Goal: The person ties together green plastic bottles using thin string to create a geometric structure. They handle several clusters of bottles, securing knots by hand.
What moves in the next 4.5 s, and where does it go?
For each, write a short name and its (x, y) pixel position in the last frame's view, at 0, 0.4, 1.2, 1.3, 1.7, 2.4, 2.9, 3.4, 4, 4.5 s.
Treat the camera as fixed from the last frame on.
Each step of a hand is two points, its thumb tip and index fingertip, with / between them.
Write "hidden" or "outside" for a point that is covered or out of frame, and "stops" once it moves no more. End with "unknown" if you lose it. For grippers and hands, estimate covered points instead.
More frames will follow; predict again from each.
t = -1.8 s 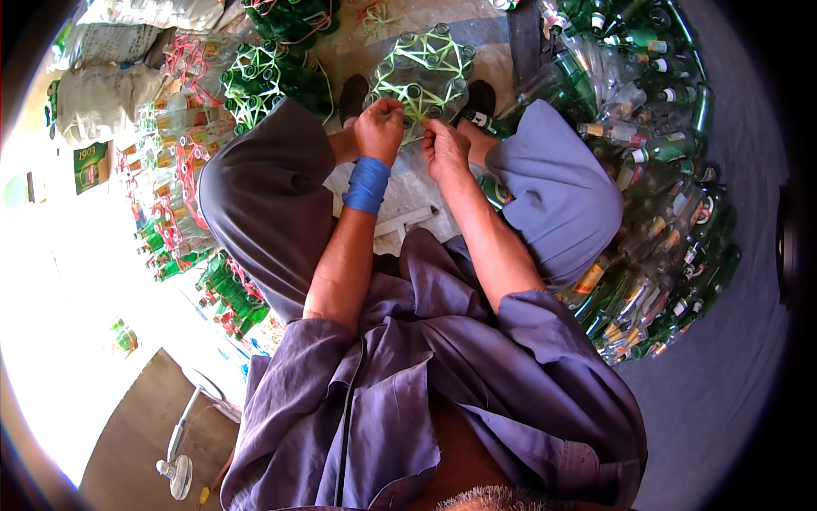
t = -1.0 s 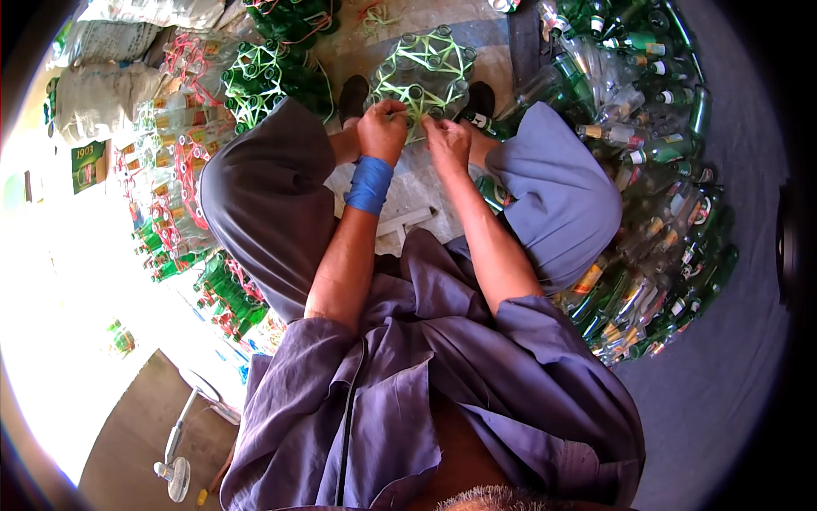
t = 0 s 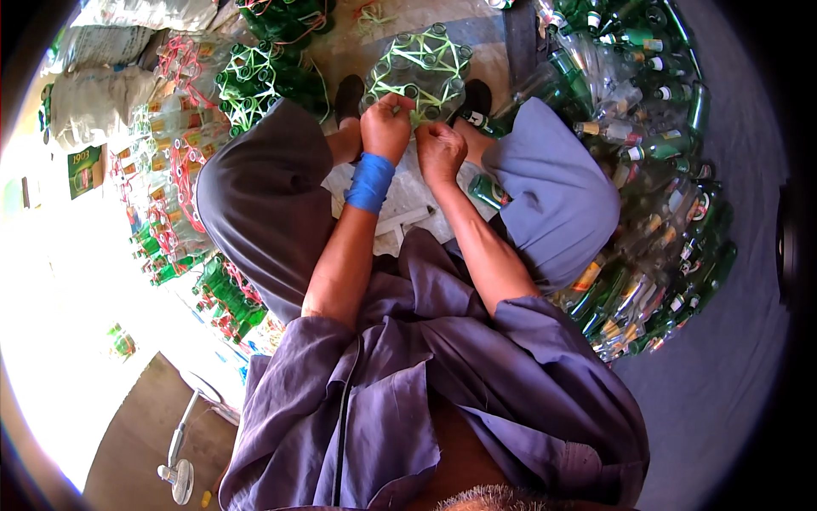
thin light green string: (416, 118) (416, 123) (412, 121) (413, 121) (407, 119) (399, 116) (392, 116) (396, 122) (402, 120) (410, 118)
left hand: (402, 107)/(409, 105) (412, 126)/(412, 125) (404, 119)/(400, 118) (402, 117)/(400, 116) (385, 107)/(388, 105) (372, 101)/(376, 97) (355, 94)/(348, 90) (364, 91)/(366, 75) (386, 118)/(393, 109) (395, 126)/(402, 120)
right hand: (424, 127)/(425, 131) (427, 125)/(427, 129) (423, 122)/(419, 130) (422, 121)/(418, 130) (419, 122)/(414, 133) (417, 118)/(412, 129) (422, 121)/(415, 129) (417, 116)/(408, 129) (403, 123)/(399, 124) (403, 133)/(402, 143)

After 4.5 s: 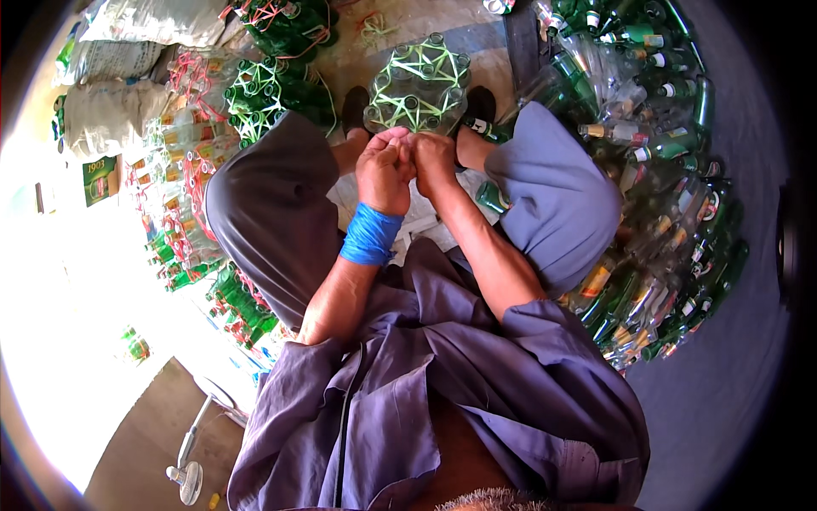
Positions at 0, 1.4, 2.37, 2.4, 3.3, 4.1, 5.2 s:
thin light green string: (411, 128) (411, 119) (405, 126) (406, 125) (394, 120) (397, 116) (402, 114)
left hand: (395, 136)/(403, 130) (408, 128)/(411, 125) (369, 112)/(365, 112) (370, 111)/(366, 111) (363, 107)/(357, 105) (371, 102)/(365, 99) (381, 97)/(376, 91)
right hand: (406, 143)/(406, 152) (407, 136)/(414, 145) (433, 116)/(429, 127) (434, 114)/(432, 124) (423, 120)/(429, 125) (419, 110)/(420, 116) (416, 121)/(419, 131)

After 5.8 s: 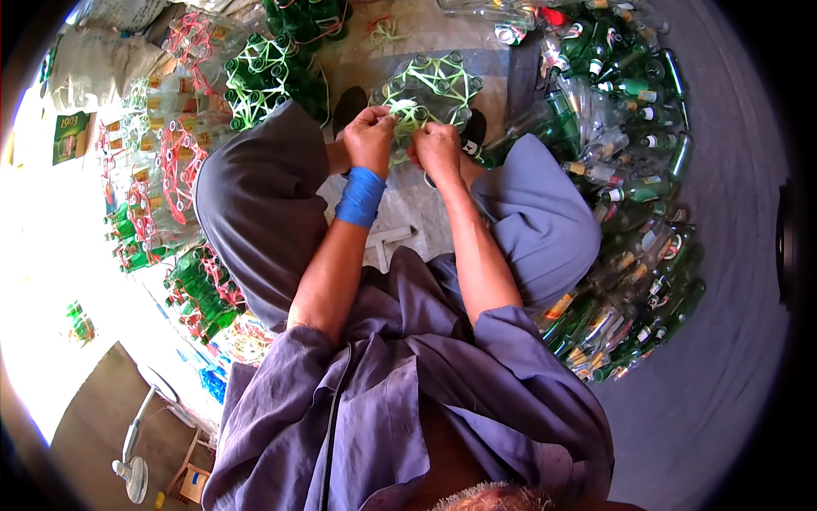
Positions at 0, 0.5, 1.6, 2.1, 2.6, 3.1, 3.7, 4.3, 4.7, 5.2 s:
thin light green string: (406, 123) (412, 126) (414, 126) (420, 126) (425, 153) (419, 160) (406, 156) (409, 142) (413, 146) (415, 145)
left hand: (395, 115)/(392, 111) (402, 127)/(399, 122) (404, 129)/(404, 122) (407, 129)/(409, 122) (412, 156)/(411, 155) (416, 179)/(423, 183) (414, 183)/(414, 183) (413, 141)/(411, 135) (422, 132)/(421, 134) (418, 136)/(418, 134)
right hand: (418, 130)/(413, 143) (419, 131)/(419, 143) (421, 127)/(432, 133) (435, 127)/(441, 127) (426, 191)/(428, 191) (428, 177)/(427, 180) (419, 145)/(414, 148) (404, 142)/(408, 147) (409, 146)/(415, 154) (418, 146)/(414, 157)

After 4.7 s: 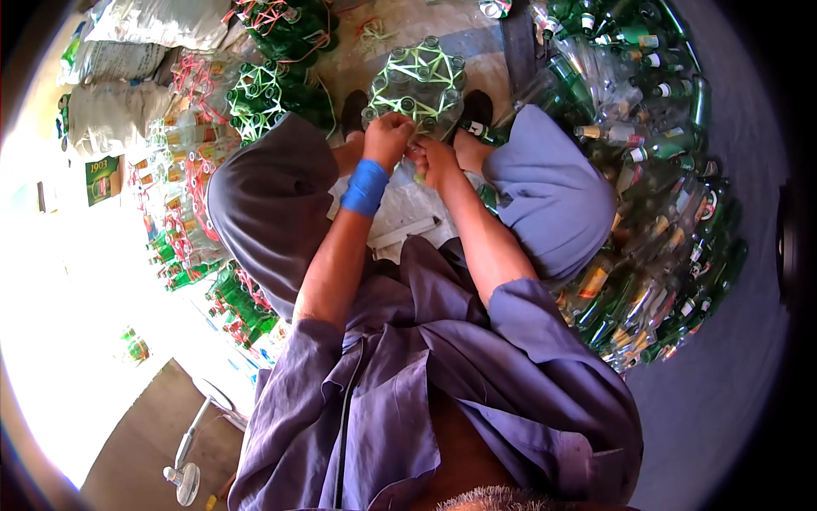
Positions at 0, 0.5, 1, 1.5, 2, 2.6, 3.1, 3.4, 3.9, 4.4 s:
thin light green string: (415, 137) (416, 136) (409, 142) (416, 141) (413, 143) (415, 135) (414, 133) (413, 134) (417, 131) (415, 120)
left hand: (417, 121)/(418, 124) (414, 126)/(415, 124) (411, 153)/(411, 152) (417, 149)/(417, 147) (429, 159)/(435, 156) (408, 144)/(405, 116) (408, 136)/(412, 100) (406, 136)/(413, 99) (410, 133)/(404, 108) (417, 134)/(416, 126)
right hand: (415, 137)/(421, 144) (422, 135)/(419, 148) (415, 148)/(416, 163) (421, 151)/(421, 168) (430, 137)/(430, 138) (421, 134)/(417, 141) (416, 137)/(413, 142) (417, 141)/(414, 146) (420, 140)/(421, 146) (419, 128)/(423, 134)

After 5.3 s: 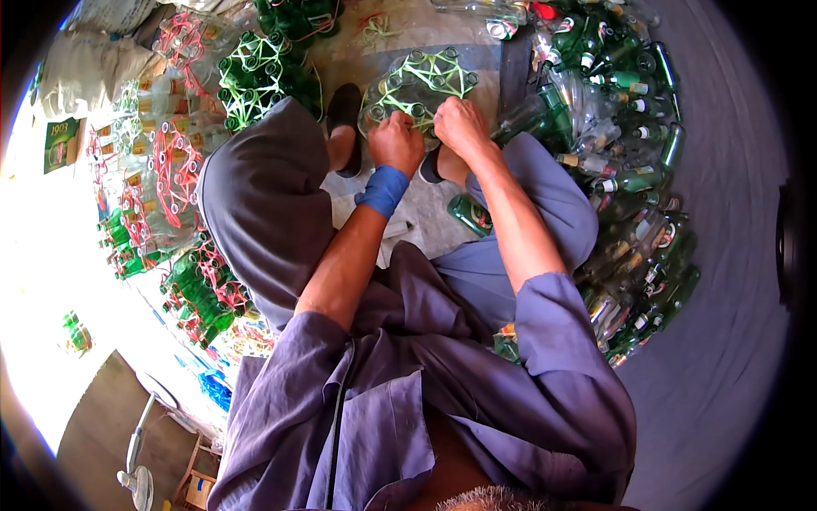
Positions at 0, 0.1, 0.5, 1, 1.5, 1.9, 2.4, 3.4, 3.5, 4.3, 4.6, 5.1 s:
right hand: (441, 115)/(443, 118) (442, 114)/(443, 116) (436, 105)/(434, 106) (436, 113)/(438, 112) (432, 116)/(436, 112) (433, 112)/(433, 111) (433, 114)/(431, 110) (428, 124)/(433, 127) (428, 126)/(430, 129) (421, 132)/(419, 131) stops

